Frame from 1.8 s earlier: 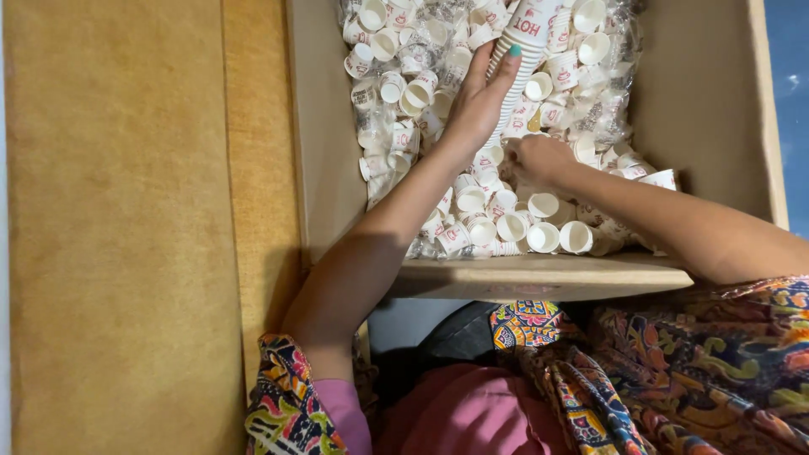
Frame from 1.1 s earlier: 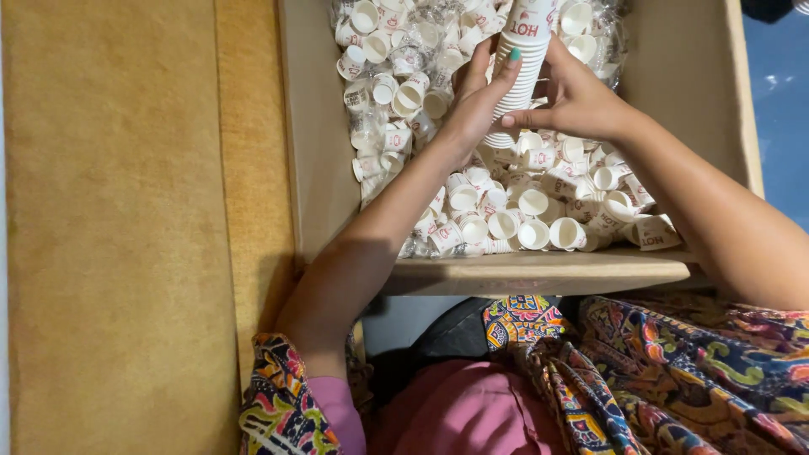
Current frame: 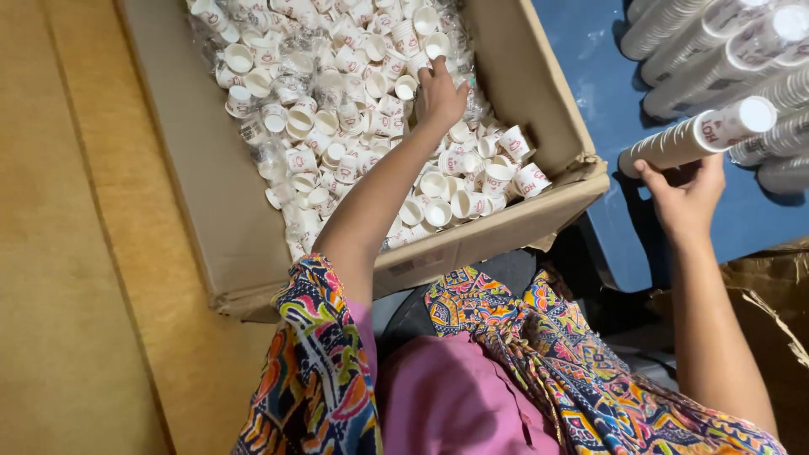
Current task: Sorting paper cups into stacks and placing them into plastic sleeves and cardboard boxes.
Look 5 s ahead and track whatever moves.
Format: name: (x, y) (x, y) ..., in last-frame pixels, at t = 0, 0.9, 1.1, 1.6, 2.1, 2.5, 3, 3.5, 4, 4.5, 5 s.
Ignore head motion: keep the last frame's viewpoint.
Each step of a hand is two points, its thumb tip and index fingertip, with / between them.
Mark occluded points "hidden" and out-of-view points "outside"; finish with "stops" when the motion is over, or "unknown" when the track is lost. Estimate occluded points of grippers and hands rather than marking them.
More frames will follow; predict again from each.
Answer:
tall stack of white paper cups: (693, 139) (696, 140) (691, 145) (761, 115) (761, 115) (761, 115) (761, 115) (761, 115) (761, 115) (761, 115) (718, 135)
clear plastic sleeve: hidden hidden (467, 87) (543, 127) (605, 192) (679, 210) (684, 169) (665, 132) (661, 124) (692, 127) (663, 139)
left hand: (468, 85)/(439, 58) (455, 87)/(453, 52) (459, 77)/(459, 77) (534, 89)/(539, 86) (619, 141)/(633, 130) (690, 135)/(699, 149) (705, 94)/(706, 130) (704, 72)/(711, 94) (705, 79)/(707, 76) (648, 124)/(646, 119) (621, 155)/(623, 151)
right hand: (637, 167)/(677, 146) (638, 165)/(675, 149) (637, 168)/(682, 146) (617, 166)/(678, 106) (691, 200)/(721, 186) outside (772, 110)/(784, 98) (768, 96)/(777, 84) (778, 92)/(783, 82) (687, 152)/(689, 136) (679, 167)/(682, 162)

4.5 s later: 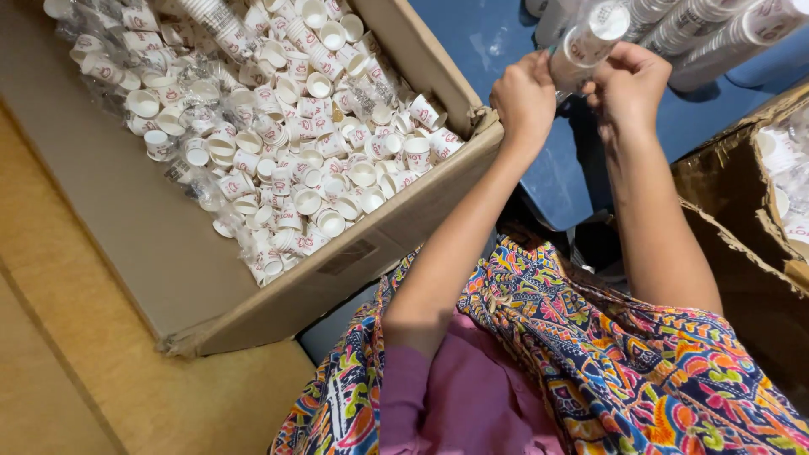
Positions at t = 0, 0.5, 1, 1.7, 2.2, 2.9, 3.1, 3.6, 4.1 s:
tall stack of white paper cups: (584, 48) (575, 58) (561, 34) (547, 147) (588, 153) (603, 127) (686, 68) (579, 48) hidden
clear plastic sleeve: (587, 40) (569, 58) (553, 42) (535, 158) (579, 157) (600, 130) (684, 69) (622, 20) hidden
left hand: (543, 51)/(542, 46) (537, 87)/(538, 82) (541, 81)/(542, 65) (540, 70)/(549, 68) (592, 113)/(583, 82) (548, 62)/(557, 69) (567, 61)/(542, 41) (290, 177)/(275, 152) (243, 149)/(232, 130)
right hand: (591, 67)/(588, 50) (592, 83)/(593, 77) (605, 70)/(577, 57) (604, 79)/(595, 81) (637, 58)/(633, 64) (552, 109)/(598, 80) (598, 83)/(638, 58) (595, 61)/(654, 49) (306, 172)/(291, 144)

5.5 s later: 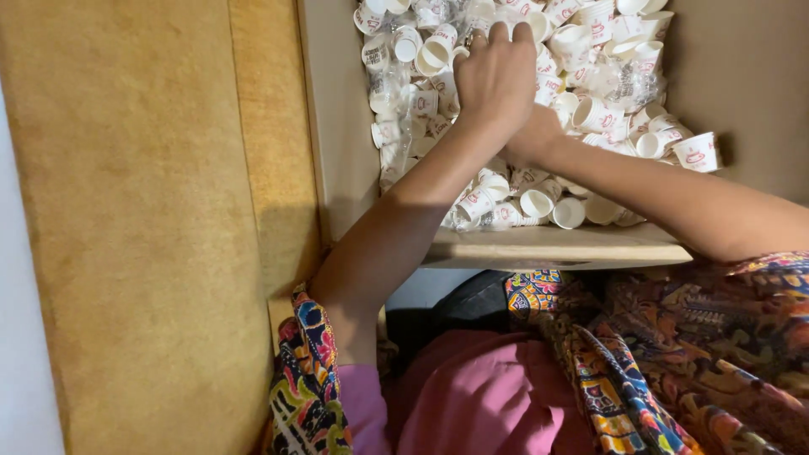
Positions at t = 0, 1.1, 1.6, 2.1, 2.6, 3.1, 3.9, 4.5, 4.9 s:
stack of white paper cups with red print: hidden (547, 58) (547, 32) (520, 12) (522, 9) (535, 27) (555, 35) (531, 25) (541, 28)
white paper cup: hidden hidden hidden hidden (528, 92) (581, 45) hidden hidden hidden
left hand: (519, 58)/(515, 40) (528, 68)/(537, 37) (571, 9)/outside outside outside (549, 11)/(542, 11) (570, 50)/(546, 16) (521, 7)/(522, 1) (532, 8)/(533, 3)
right hand: (492, 142)/(500, 129) (584, 114)/(550, 69) (573, 103)/(562, 44) (551, 26)/outside (545, 97)/(541, 82) (568, 86)/(572, 23) (609, 13)/outside (544, 91)/(551, 83) (553, 103)/(532, 69)

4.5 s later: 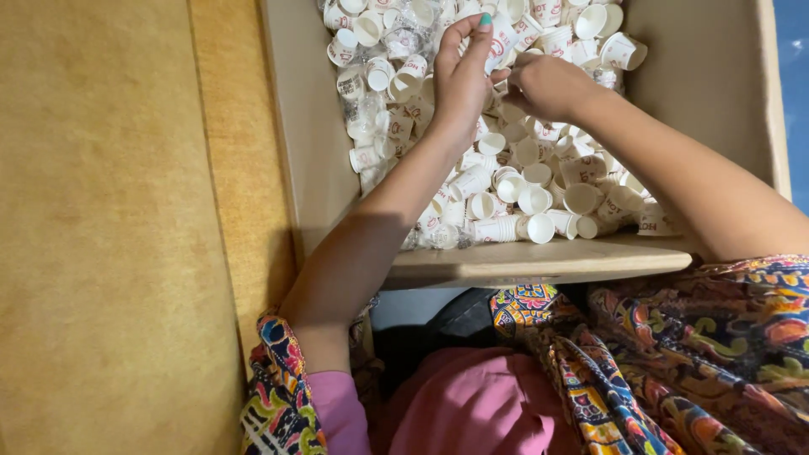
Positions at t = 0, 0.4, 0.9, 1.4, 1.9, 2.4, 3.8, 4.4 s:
stack of white paper cups with red print: (496, 43) (504, 46) (510, 42) (509, 43) (505, 40) (476, 25) (512, 58) (515, 72)
white paper cup: hidden hidden (535, 2) outside (543, 24) hidden hidden hidden
left hand: (484, 27)/(486, 21) (493, 28)/(496, 23) (494, 27)/(497, 22) (495, 25)/(501, 19) (515, 36)/(503, 17) (473, 24)/(459, 12) (521, 58)/(513, 58) (532, 81)/(514, 69)
right hand: (517, 103)/(523, 95) (526, 114)/(504, 82) (546, 32)/outside outside (535, 65)/outside (520, 84)/(512, 65) (554, 96)/(557, 91) (546, 69)/outside

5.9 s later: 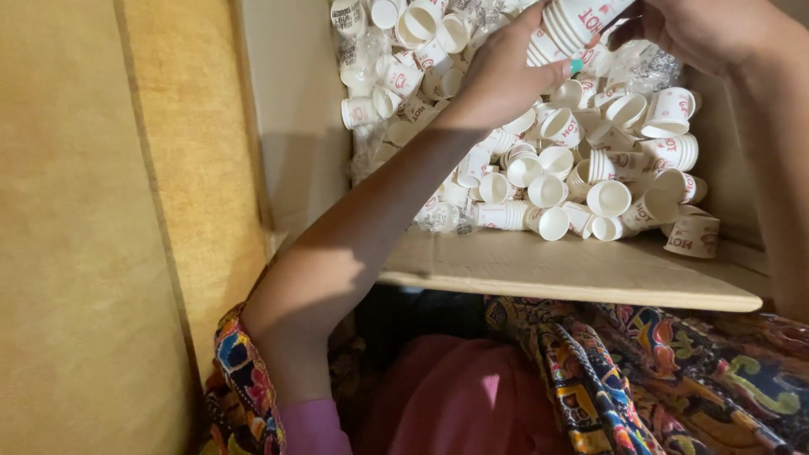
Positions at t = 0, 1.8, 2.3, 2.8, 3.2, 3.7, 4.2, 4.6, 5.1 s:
stack of white paper cups with red print: (569, 25) outside outside outside outside outside outside outside outside
left hand: (571, 63)/outside outside outside outside outside outside outside outside outside
right hand: outside/(607, 2) outside outside outside (586, 5)/outside (543, 114)/(543, 96) outside outside (550, 114)/(542, 76)

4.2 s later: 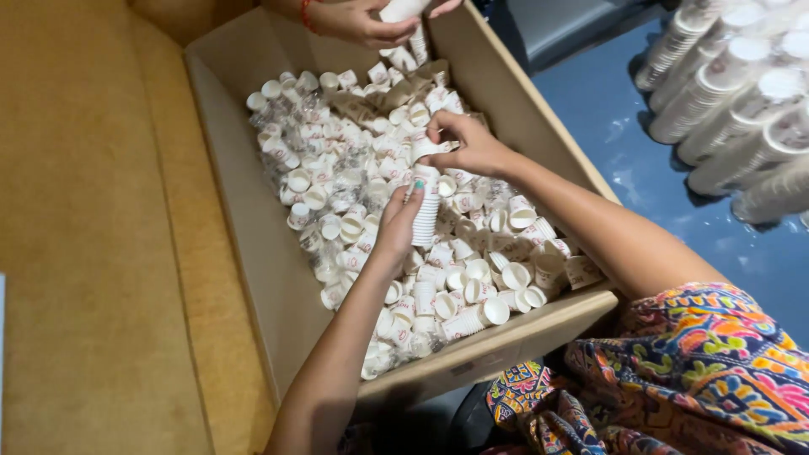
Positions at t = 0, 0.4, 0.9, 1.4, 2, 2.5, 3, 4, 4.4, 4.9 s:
stack of white paper cups with red print: (423, 206) (416, 206) (416, 205) (418, 206) (424, 214) (410, 194) (419, 197) (436, 214) (433, 203) (426, 195)
white paper cup: (430, 148) (410, 170) (408, 173) (410, 175) hidden hidden hidden hidden hidden hidden
crumpled white paper cup: hidden hidden hidden hidden hidden hidden hidden (430, 156) (444, 136) (481, 167)
left hand: (420, 190)/(429, 189) (406, 183)/(410, 182) (414, 187)/(415, 183) (416, 189)/(417, 184) (432, 195)/(425, 186) (408, 177)/(402, 168) (416, 180)/(410, 169) (439, 195)/(439, 188) (432, 192)/(424, 178) (426, 188)/(416, 172)
right hand: (429, 164)/(439, 145) (428, 162)/(416, 148) (480, 266)/(464, 247) (449, 279)/(447, 268) (411, 175)/(424, 169) (465, 206)/(459, 194) (511, 256)/(494, 238) (439, 160)/(445, 151) (446, 133)/(433, 135) (497, 182)/(477, 167)

